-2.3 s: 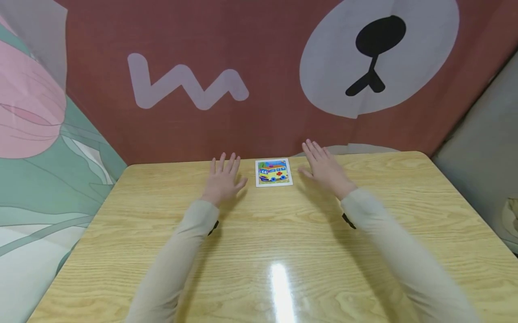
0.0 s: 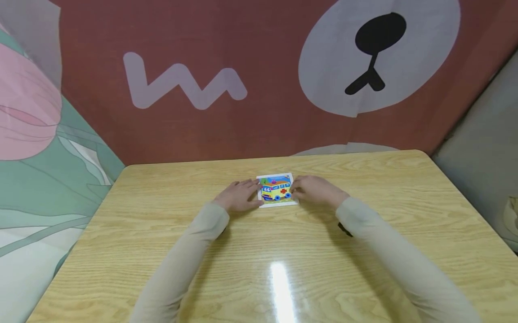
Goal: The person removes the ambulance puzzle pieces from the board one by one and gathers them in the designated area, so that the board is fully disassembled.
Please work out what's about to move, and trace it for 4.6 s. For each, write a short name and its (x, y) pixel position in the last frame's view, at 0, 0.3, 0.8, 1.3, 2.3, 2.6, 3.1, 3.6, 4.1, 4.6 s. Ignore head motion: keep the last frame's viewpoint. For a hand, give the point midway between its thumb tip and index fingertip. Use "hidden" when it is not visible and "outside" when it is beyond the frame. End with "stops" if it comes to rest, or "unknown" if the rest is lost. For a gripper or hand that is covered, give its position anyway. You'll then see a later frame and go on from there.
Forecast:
white ambulance puzzle board: (277, 190) (281, 197) (283, 199) stops
green and blue puzzle piece: (265, 183) (270, 188) (272, 190) stops
blue puzzle piece with red siren: (275, 180) (279, 186) (281, 188) stops
right hand: (293, 196) (289, 193) (290, 194) (290, 198) (273, 194) stops

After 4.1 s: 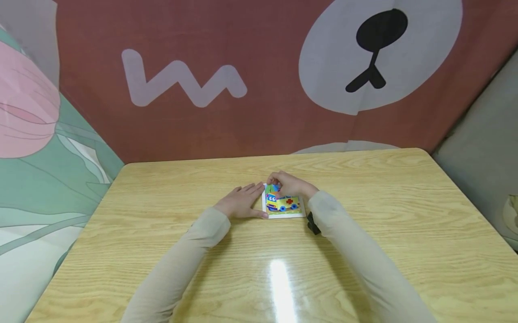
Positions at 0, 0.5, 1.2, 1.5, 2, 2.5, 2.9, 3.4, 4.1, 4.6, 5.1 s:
green and blue puzzle piece: (272, 190) (272, 190) (272, 185) (282, 174) (308, 162) (320, 167) (323, 170) (322, 177) (320, 181) stops
right hand: (273, 192) (273, 190) (275, 182) (286, 171) (313, 158) (325, 161) (328, 165) (328, 172) (326, 175) stops

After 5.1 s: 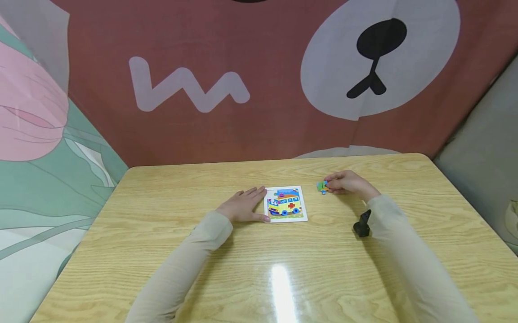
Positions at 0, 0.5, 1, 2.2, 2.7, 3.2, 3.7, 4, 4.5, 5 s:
right hand: (328, 183) (327, 185) (329, 178) (284, 195) stops

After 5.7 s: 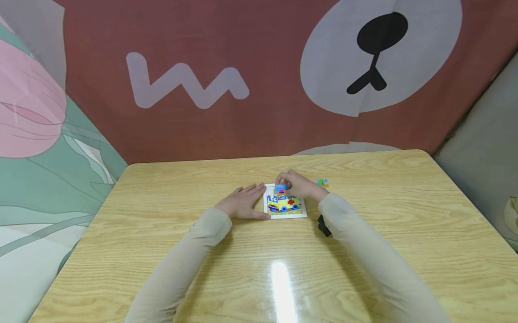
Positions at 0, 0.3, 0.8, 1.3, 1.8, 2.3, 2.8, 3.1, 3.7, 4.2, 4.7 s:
blue puzzle piece with red siren: (281, 188) (281, 188) (282, 188) (284, 183) (301, 175) (321, 174) (335, 175) (339, 179) stops
right hand: (282, 190) (282, 190) (283, 186) (288, 180) (308, 172) (329, 171) (342, 173) (346, 176) stops

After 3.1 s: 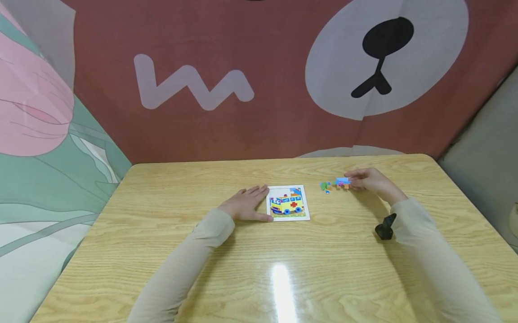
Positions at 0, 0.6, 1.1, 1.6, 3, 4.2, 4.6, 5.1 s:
right hand: (349, 179) (351, 181) (350, 182) (352, 181) (304, 187) (297, 193) stops

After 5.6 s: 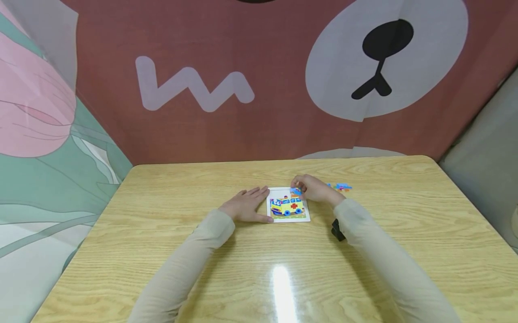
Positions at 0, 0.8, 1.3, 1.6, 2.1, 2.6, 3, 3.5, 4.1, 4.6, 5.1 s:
blue and orange puzzle piece: (296, 193) (296, 192) (296, 191) (296, 193) (299, 189) (313, 183) (327, 178) (342, 176) (358, 175) (365, 179) (365, 181)
right hand: (298, 194) (299, 193) (298, 194) (297, 193) (301, 186) (316, 179) (330, 175) (347, 171) (363, 171) (369, 174) (370, 178)

